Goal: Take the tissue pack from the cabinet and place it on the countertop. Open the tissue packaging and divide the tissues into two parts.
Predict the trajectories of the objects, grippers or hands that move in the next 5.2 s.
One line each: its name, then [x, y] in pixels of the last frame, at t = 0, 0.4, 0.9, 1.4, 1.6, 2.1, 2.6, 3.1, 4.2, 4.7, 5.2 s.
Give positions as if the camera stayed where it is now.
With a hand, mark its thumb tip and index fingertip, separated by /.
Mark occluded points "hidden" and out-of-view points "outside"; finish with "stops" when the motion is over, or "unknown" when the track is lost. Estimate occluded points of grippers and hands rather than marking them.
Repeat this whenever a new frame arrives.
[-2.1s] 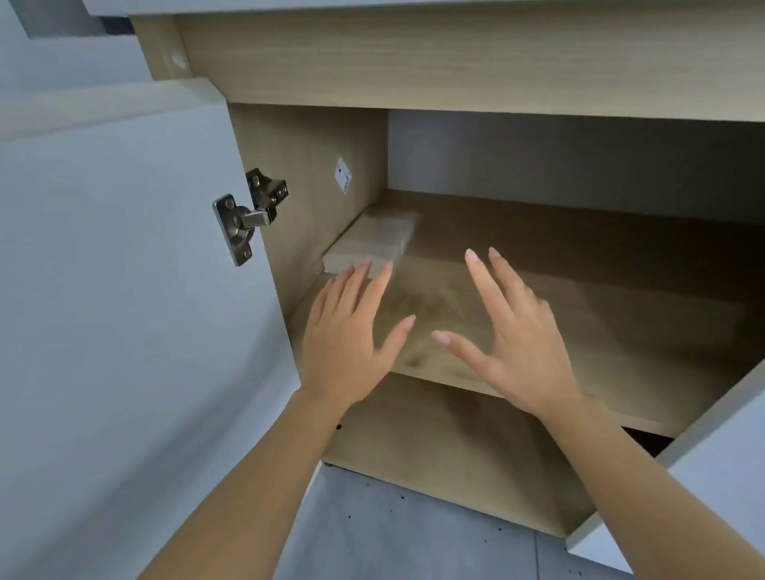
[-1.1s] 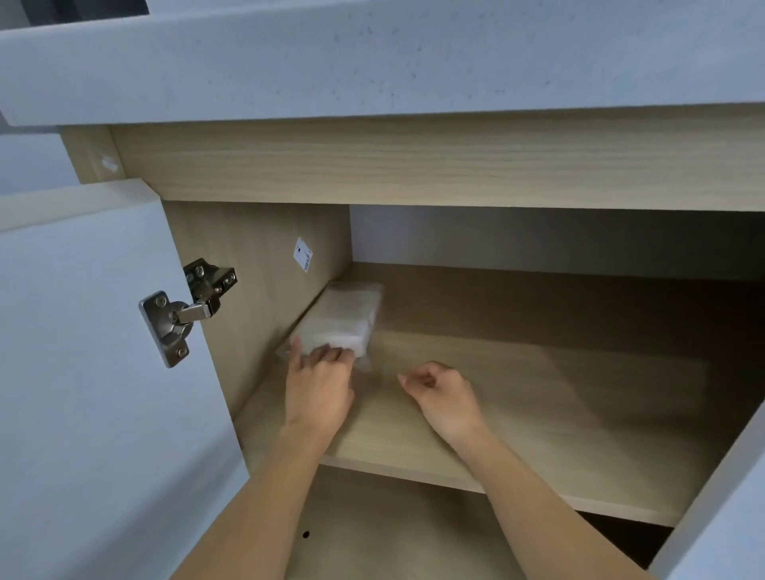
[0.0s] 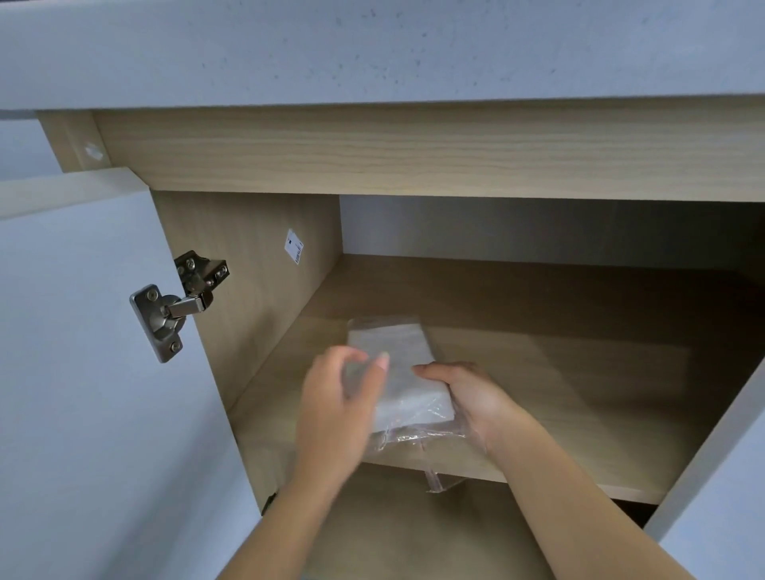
clear plastic bag: [398, 389] [397, 408] [410, 441] [431, 486] [439, 490] hidden hidden hidden outside outside outside
stack of white tissues: [388, 347] [377, 337] [396, 357] [413, 385] [405, 358] hidden hidden hidden outside outside outside
stack of white tissues: [406, 398] [402, 417] [416, 458] [449, 542] outside hidden hidden hidden outside outside outside
left hand: [385, 346]/[376, 358] [373, 346]/[387, 367] [410, 404]/[411, 392] [421, 422]/[400, 406] [417, 415]/[392, 405] unknown
right hand: [409, 372]/[410, 372] [421, 393]/[423, 375] [423, 389]/[422, 380] [441, 391]/[443, 421] [451, 396]/[437, 414] unknown

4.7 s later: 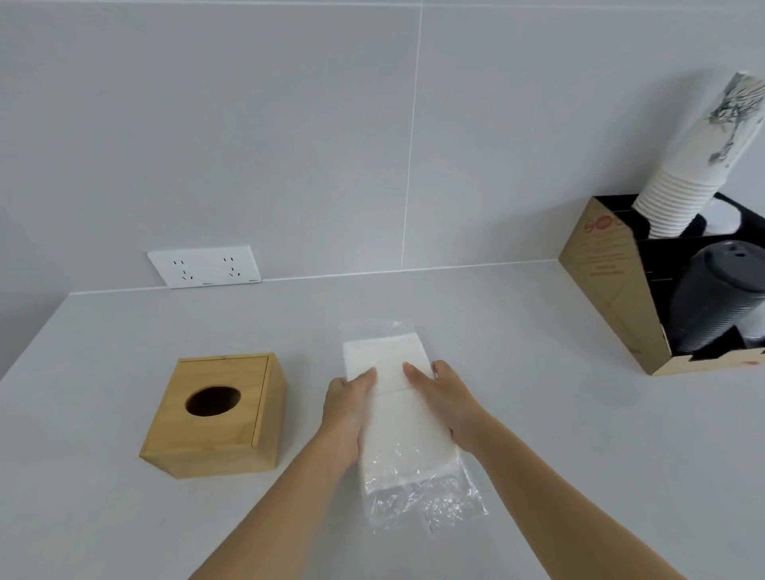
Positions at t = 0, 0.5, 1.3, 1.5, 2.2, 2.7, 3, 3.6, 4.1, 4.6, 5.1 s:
clear plastic bag: [403, 421] [394, 434] [412, 410] [424, 439] [436, 453] [437, 444] [424, 447] [450, 447] [453, 445] [455, 448] [435, 426]
stack of white tissues: [386, 364] [378, 380] [386, 362] [386, 362] [425, 386] [417, 379] [419, 376] [409, 411] [407, 404] [400, 374] [393, 357]
stack of white tissues: [408, 438] [402, 457] [423, 462] [434, 446] [454, 456] [452, 446] [448, 453] [473, 406] [476, 404] [472, 372] [455, 353]
left hand: [379, 366]/[370, 381] [367, 394]/[355, 404] [375, 356]/[382, 381] [376, 340]/[383, 365] [385, 409]/[388, 396] [382, 408]/[381, 400] [405, 389]/[407, 368] [395, 453]/[398, 399] [386, 435]/[391, 397] [391, 355]/[374, 359] [375, 327]/[352, 321]
right hand: [405, 360]/[412, 373] [393, 394]/[411, 364] [377, 426]/[375, 370] [391, 411]/[392, 353] [452, 408]/[463, 373] [436, 381]/[446, 347] [407, 460]/[437, 421] [482, 460]/[443, 380] [499, 436]/[453, 378] [489, 350]/[476, 335] [453, 323]/[467, 304]

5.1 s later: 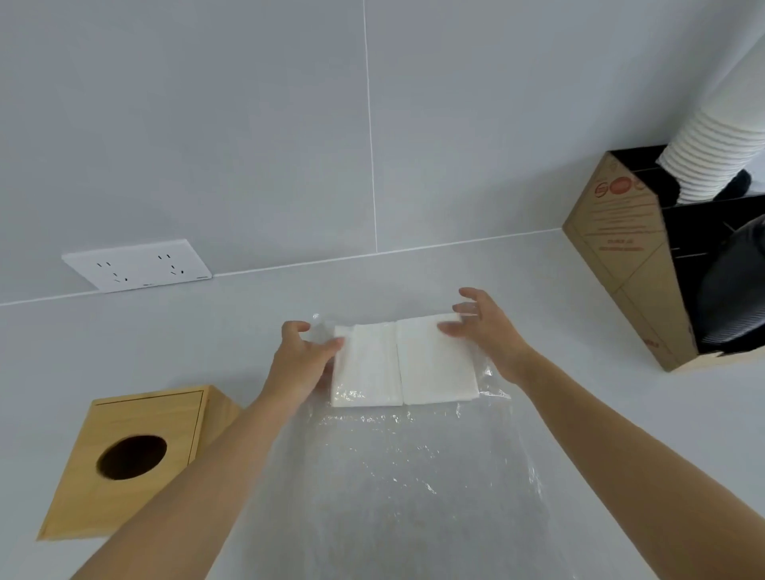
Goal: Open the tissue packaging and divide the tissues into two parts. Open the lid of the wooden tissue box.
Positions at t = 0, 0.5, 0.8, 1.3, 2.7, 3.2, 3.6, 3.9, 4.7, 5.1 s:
wooden tissue box lid with oval hole: [132, 457] [132, 457] [132, 457] [132, 457] [132, 457] [140, 453] [132, 451] [116, 446] [151, 432] [137, 429]
left hand: [341, 335]/[315, 327] [343, 351]/[329, 326] [359, 370]/[335, 318] [302, 409]/[274, 355] [75, 546]/[102, 431] [73, 553]/[121, 461] [85, 529]/[116, 459] [67, 502]/[109, 434] outside/[64, 416] [69, 438]/[69, 420]
right hand: [434, 324]/[452, 296] [434, 323]/[460, 283] [413, 352]/[431, 290] [331, 408]/[351, 319] [99, 555]/[133, 429] [148, 524]/[168, 455] [136, 534]/[156, 453] [114, 525]/[136, 436] [191, 435]/[179, 408] [180, 435]/[191, 407]

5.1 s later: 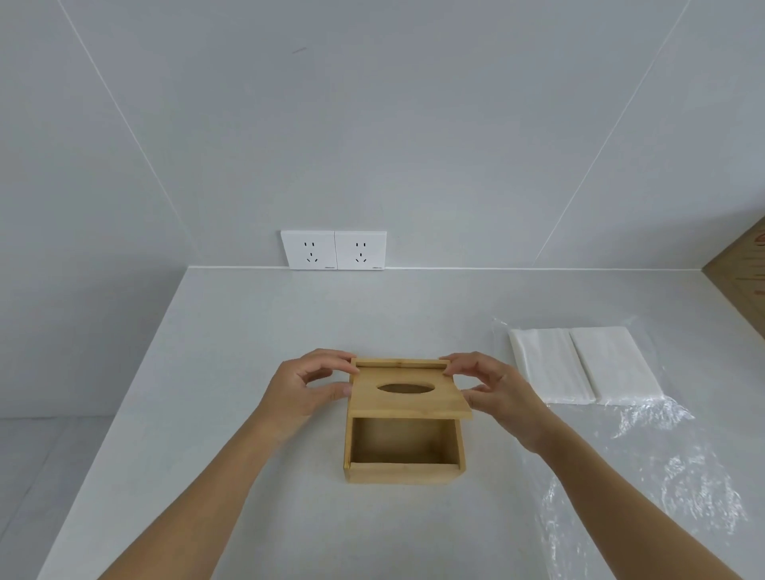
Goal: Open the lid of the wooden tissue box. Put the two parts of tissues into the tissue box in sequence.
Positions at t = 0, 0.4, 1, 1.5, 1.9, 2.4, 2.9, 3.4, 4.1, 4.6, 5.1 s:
clear plastic bag: [628, 452] [628, 452] [628, 452] [628, 452] [628, 452] [628, 452] [628, 452] [628, 452] [654, 469] [701, 481] [705, 524]
wooden tissue box lid with oval hole: [406, 389] [407, 362] [403, 347] stops
left hand: [362, 386]/[363, 371] [358, 373]/[360, 373] [363, 362]/[360, 371] [332, 348]/[323, 353] [487, 439]/[460, 370] [675, 518]/[616, 420] outside/[644, 491] [693, 562]/[639, 502] [692, 475]/[661, 474] [758, 505]/[725, 518] outside/[732, 459]
right hand: [443, 400]/[442, 377] [444, 368]/[442, 373] [441, 352]/[437, 368] [465, 360]/[467, 344] [504, 437]/[518, 344] [687, 497]/[686, 399] outside/[755, 448] [723, 556]/[694, 490] [757, 572]/[758, 563] [680, 526]/[659, 492] [648, 498]/[632, 451]

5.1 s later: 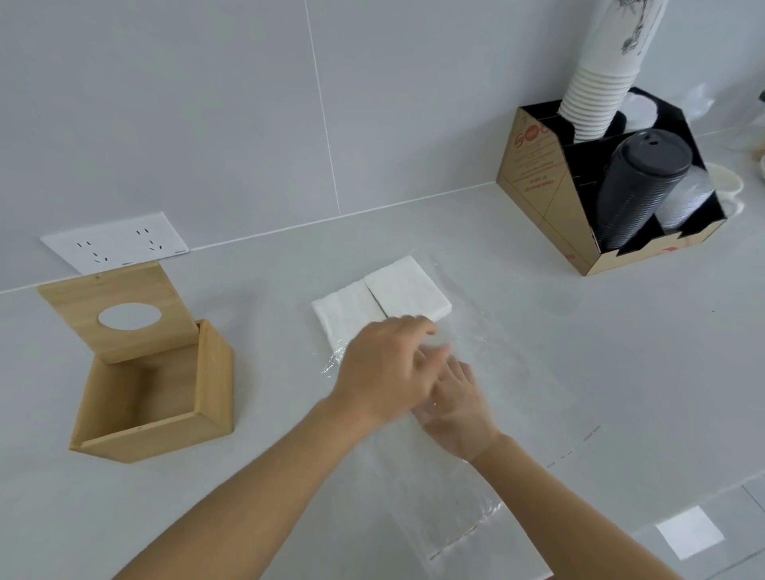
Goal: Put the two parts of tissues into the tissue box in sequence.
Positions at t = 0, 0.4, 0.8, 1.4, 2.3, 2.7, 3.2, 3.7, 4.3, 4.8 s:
clear plastic bag: [442, 395] [442, 391] [432, 386] [433, 380] [433, 383] [435, 389] [426, 398] [399, 391] [383, 361] [385, 357]
stack of white tissues: [348, 313] [359, 322] [360, 324] [354, 316] [354, 314] [357, 330] [403, 380] [435, 406] [500, 402] [530, 356]
left hand: [450, 344]/[435, 332] [349, 310]/[330, 274] [345, 300]/[325, 287] [335, 293]/[328, 293] [334, 289]/[328, 293] [331, 293]/[322, 299] [324, 298]/[318, 286] [430, 347]/[437, 320] [398, 320]/[402, 297] [414, 293]/[414, 291]
right hand: [401, 388]/[402, 353] [389, 371]/[397, 345] [380, 319]/[379, 341] [361, 315]/[374, 325] [340, 303]/[346, 301] [354, 327]/[351, 313] [406, 383]/[404, 367] [442, 413]/[442, 398] [506, 406]/[507, 388] [539, 366]/[531, 339]

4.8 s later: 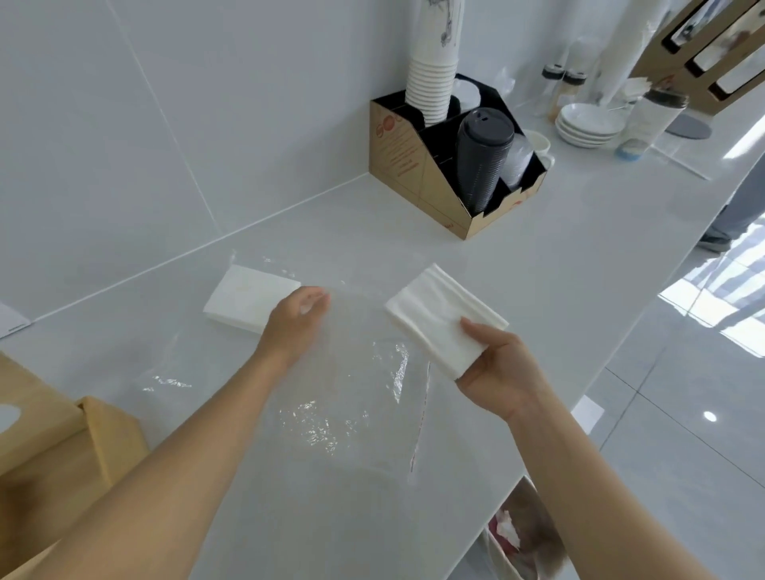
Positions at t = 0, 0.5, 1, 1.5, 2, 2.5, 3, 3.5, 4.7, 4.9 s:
stack of white tissues: [446, 319] [295, 366] [111, 420] outside [1, 497] [23, 497] [29, 505] [56, 505] [87, 496] [89, 502]
left hand: [328, 294]/[327, 292] [266, 324]/[286, 342] [60, 405]/[48, 416] outside outside outside outside [1, 522]/[14, 492] [32, 518]/[55, 502] [35, 514]/[67, 481]
right hand: [456, 325]/[443, 305] [307, 363]/[290, 354] [138, 404]/[129, 395] [46, 450]/[56, 447] [49, 444]/[58, 436] [55, 448]/[81, 411] [74, 443]/[82, 410] [104, 454]/[80, 451] [115, 463]/[117, 468] [109, 471]/[106, 473]

